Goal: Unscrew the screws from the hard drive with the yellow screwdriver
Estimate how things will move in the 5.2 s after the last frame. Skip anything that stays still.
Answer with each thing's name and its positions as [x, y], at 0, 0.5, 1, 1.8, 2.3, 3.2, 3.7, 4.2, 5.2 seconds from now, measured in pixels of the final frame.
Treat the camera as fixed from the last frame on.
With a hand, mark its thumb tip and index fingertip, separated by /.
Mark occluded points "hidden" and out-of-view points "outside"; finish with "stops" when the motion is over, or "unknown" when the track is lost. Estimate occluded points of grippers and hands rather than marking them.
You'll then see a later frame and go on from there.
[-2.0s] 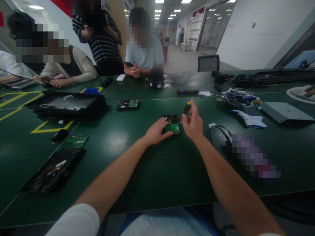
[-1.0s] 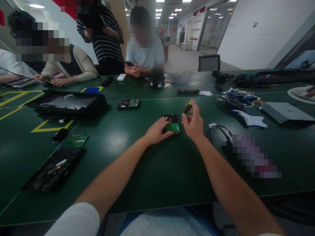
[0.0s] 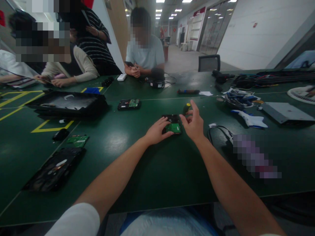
right hand: [181, 115]/[192, 100] [181, 114]/[184, 112] [181, 113]/[183, 111] [180, 114]/[184, 113] [181, 115]/[183, 113] [181, 113]/[184, 113] [191, 106]/[184, 110] [186, 109]/[184, 112] [192, 104]/[185, 110]

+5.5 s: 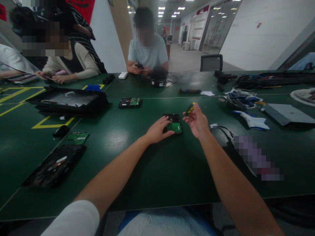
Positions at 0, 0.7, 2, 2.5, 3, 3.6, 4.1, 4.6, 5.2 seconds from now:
right hand: [195, 103]/[188, 110] [192, 105]/[187, 105] [196, 103]/[190, 106] [194, 105]/[190, 106] [195, 104]/[191, 108] [194, 104]/[189, 105] stops

